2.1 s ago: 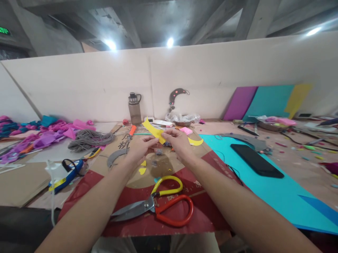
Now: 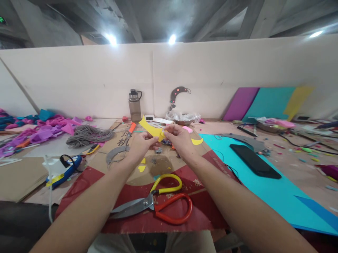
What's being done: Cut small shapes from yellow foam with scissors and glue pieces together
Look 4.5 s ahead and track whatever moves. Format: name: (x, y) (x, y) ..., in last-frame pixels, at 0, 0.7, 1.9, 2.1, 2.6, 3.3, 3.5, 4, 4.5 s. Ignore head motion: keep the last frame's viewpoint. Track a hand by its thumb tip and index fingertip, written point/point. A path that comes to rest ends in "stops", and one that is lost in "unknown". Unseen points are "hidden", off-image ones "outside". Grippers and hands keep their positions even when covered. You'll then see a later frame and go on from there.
curved yellow foam strip: (152, 129) (154, 127) (153, 126) (152, 125) (151, 126) (159, 128) (157, 126) stops
left hand: (161, 137)/(158, 137) (161, 134)/(160, 134) (162, 135)/(160, 134) (160, 134)/(158, 133) (158, 133)/(155, 134) (167, 142)/(164, 140) (165, 141)/(161, 140) (160, 135)/(158, 135) (161, 135)/(159, 136)
right hand: (165, 133)/(164, 130) (163, 133)/(164, 132) (162, 132)/(165, 138) (161, 132)/(163, 135) (167, 130)/(167, 130) (168, 139)/(163, 138) (165, 138)/(160, 136) (161, 135)/(164, 137) (161, 134)/(165, 138)

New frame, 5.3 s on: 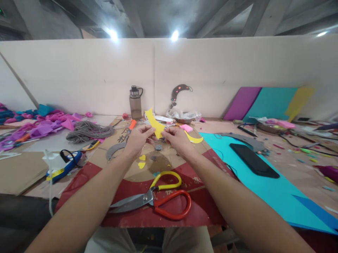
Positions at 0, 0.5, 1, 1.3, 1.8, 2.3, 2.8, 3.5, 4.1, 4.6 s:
curved yellow foam strip: (155, 124) (156, 127) (154, 127) (152, 127) (149, 126) (150, 127) (152, 126) (151, 127) (150, 127) (147, 124)
left hand: (157, 128)/(156, 131) (161, 132)/(159, 135) (162, 133)/(162, 131) (160, 132)/(161, 129) (159, 131)/(159, 127) (160, 131)/(160, 128) (157, 129)/(160, 130) (161, 132)/(161, 130) (161, 132)/(160, 133) (158, 130)/(157, 130)
right hand: (161, 132)/(165, 138) (163, 129)/(166, 134) (162, 130)/(165, 134) (163, 129)/(166, 133) (164, 127)/(165, 132) (162, 129)/(166, 133) (164, 127)/(166, 132) (163, 128)/(166, 132) (161, 130)/(165, 134) (162, 126)/(162, 129)

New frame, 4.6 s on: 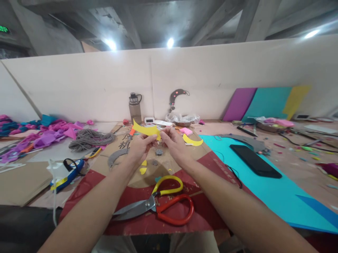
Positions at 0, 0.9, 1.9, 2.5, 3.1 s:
curved yellow foam strip: (147, 130) (146, 131) (141, 128) (134, 126) (138, 129)
scissors with red and yellow handles: (156, 203) (156, 203) (155, 204) (164, 143) (162, 151)
left hand: (158, 135)/(157, 135) (157, 135)/(157, 133) (150, 131)/(149, 130) (144, 127)/(141, 130) (149, 130)/(147, 132)
right hand: (161, 132)/(162, 135) (159, 131)/(161, 134) (173, 210)/(153, 192) (156, 149)/(154, 140) (154, 153)/(158, 158)

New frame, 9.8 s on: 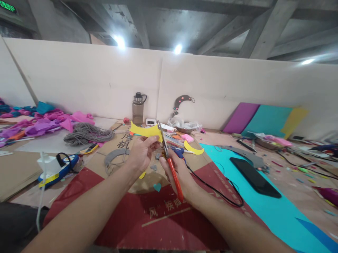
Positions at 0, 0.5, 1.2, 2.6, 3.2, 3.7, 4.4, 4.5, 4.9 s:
curved yellow foam strip: (147, 131) (148, 129) (162, 146) (172, 133) (158, 119) (160, 121) stops
scissors with red and yellow handles: (168, 158) (171, 153) (176, 145) (191, 141) (172, 150) (170, 153) stops
left hand: (160, 136)/(158, 137) (159, 136)/(157, 138) (164, 161)/(169, 158) (167, 143)/(163, 147) (155, 132)/(151, 134) (157, 134)/(153, 135) stops

